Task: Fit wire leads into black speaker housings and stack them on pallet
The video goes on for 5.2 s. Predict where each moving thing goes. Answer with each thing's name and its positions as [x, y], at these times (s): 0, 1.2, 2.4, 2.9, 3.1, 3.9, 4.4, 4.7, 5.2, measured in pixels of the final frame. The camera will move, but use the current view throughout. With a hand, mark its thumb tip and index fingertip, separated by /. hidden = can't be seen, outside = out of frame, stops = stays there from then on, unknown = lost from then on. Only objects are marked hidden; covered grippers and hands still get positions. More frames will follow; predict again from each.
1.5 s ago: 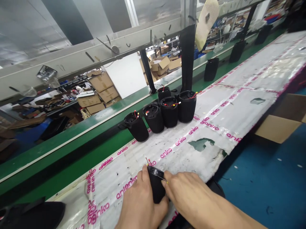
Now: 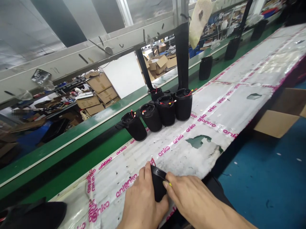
yellow and black utility knife: [169, 183] [178, 181] [171, 183] [170, 183] [171, 184] [166, 180] [167, 180] [169, 181] [173, 180]
left hand: [158, 189]/[149, 162] [157, 186]/[145, 162] [160, 189]/[149, 162] [159, 187]/[148, 162] [159, 187]/[148, 162] [159, 185]/[147, 162] [159, 187]/[148, 162] [156, 184]/[145, 161] [155, 180]/[146, 160]
right hand: [168, 184]/[169, 189] [172, 178]/[170, 184] [168, 183]/[170, 188] [168, 183]/[170, 187] [167, 184]/[169, 187] [171, 184]/[169, 188] [182, 195]/[173, 191] [165, 177]/[165, 184] [170, 179]/[168, 182]

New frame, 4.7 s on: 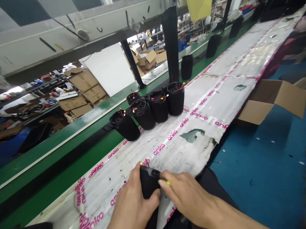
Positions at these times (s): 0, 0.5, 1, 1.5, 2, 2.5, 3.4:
black speaker housing with wire leads: [150, 186] [152, 192] [140, 192] [132, 198] [133, 199] [133, 198] [136, 196]
yellow and black utility knife: [167, 183] [171, 182] [159, 184] [148, 186] [146, 186] [146, 187] [145, 183]
left hand: [153, 187]/[140, 163] [153, 184]/[141, 162] [146, 180]/[125, 159] [135, 184]/[108, 165] [134, 186]/[109, 167] [133, 184]/[109, 167] [135, 185]/[114, 168]
right hand: [163, 179]/[164, 186] [169, 181]/[166, 183] [158, 186]/[156, 188] [150, 186]/[146, 191] [154, 190]/[146, 192] [151, 187]/[145, 189] [162, 192]/[151, 190]

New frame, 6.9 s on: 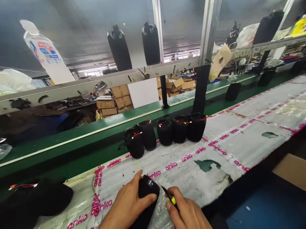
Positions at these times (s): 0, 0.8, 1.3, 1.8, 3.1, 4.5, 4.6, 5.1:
black speaker housing with wire leads: [146, 198] [148, 195] [150, 192] [152, 189] [158, 205] [162, 192] [162, 191] [162, 189]
yellow and black utility knife: [172, 198] [164, 200] [163, 201] [159, 196] [177, 203] [172, 202] [170, 201] [168, 198]
left hand: [151, 194]/[143, 171] [152, 194]/[145, 173] [152, 200]/[146, 174] [152, 200]/[144, 175] [157, 216]/[148, 182] [160, 203]/[152, 173] [159, 202]/[152, 173] [160, 197]/[150, 173]
right hand: [171, 203]/[166, 194] [164, 200]/[163, 203] [165, 202]/[164, 204] [169, 208]/[162, 199] [178, 206]/[171, 201] [171, 202]/[169, 204] [172, 202]/[169, 204] [172, 203]/[169, 198]

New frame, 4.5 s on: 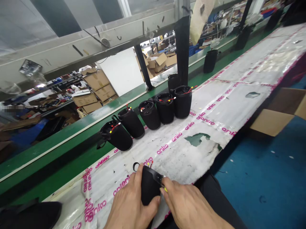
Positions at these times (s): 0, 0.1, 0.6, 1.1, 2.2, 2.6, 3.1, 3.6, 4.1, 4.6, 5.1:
black speaker housing with wire leads: [150, 187] [150, 186] [149, 185] [148, 186] [143, 190] [135, 189] [131, 196] [131, 197] [134, 201] [130, 206] [125, 210]
yellow and black utility knife: [165, 188] [164, 187] [161, 184] [158, 180] [161, 181] [150, 181] [148, 185] [149, 186] [146, 185] [144, 195] [138, 186]
left hand: [152, 195]/[141, 164] [152, 193]/[141, 164] [152, 188]/[139, 165] [150, 187]/[141, 160] [146, 177]/[133, 158] [141, 180]/[122, 159] [134, 181]/[114, 163] [134, 183]/[117, 166] [135, 187]/[119, 172] [129, 186]/[111, 173] [115, 189]/[105, 169]
right hand: [164, 189]/[163, 190] [166, 188]/[163, 190] [166, 188]/[162, 183] [168, 186]/[164, 189] [159, 182]/[158, 183] [155, 181]/[150, 183] [152, 185]/[148, 189] [154, 187]/[149, 192] [164, 197]/[152, 198] [148, 196]/[146, 201] [143, 185]/[142, 192]

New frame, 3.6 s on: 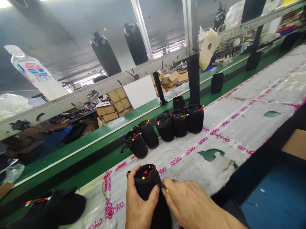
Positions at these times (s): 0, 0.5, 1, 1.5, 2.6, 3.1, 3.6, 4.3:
black speaker housing with wire leads: [152, 194] [154, 198] [150, 201] [146, 204] [148, 201] [148, 200] [144, 203] [145, 203]
yellow and black utility knife: [166, 189] [163, 188] [162, 194] [156, 186] [157, 186] [157, 185] [156, 191] [154, 191]
left hand: [154, 182]/[140, 167] [154, 186]/[142, 171] [149, 185]/[135, 171] [140, 184]/[130, 168] [149, 187]/[137, 171] [151, 186]/[139, 175] [141, 185]/[129, 176] [144, 189]/[133, 177]
right hand: [170, 191]/[166, 194] [180, 201]/[169, 200] [166, 195]/[164, 200] [161, 187]/[160, 191] [180, 196]/[167, 197] [178, 197]/[167, 200] [154, 191]/[157, 196] [161, 194]/[159, 201]

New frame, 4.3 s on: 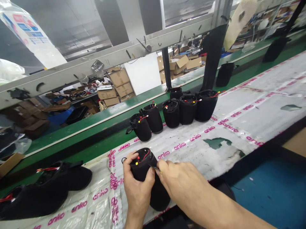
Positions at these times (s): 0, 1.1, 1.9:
black speaker housing with wire leads: [150, 179] [144, 180] [125, 172]
yellow and black utility knife: [158, 170] [159, 169] [158, 158]
left hand: [149, 167]/[138, 156] [136, 162]/[127, 155] [115, 158]/[108, 152]
right hand: [165, 172]/[163, 178] [157, 169]/[159, 173] [164, 158]/[158, 158]

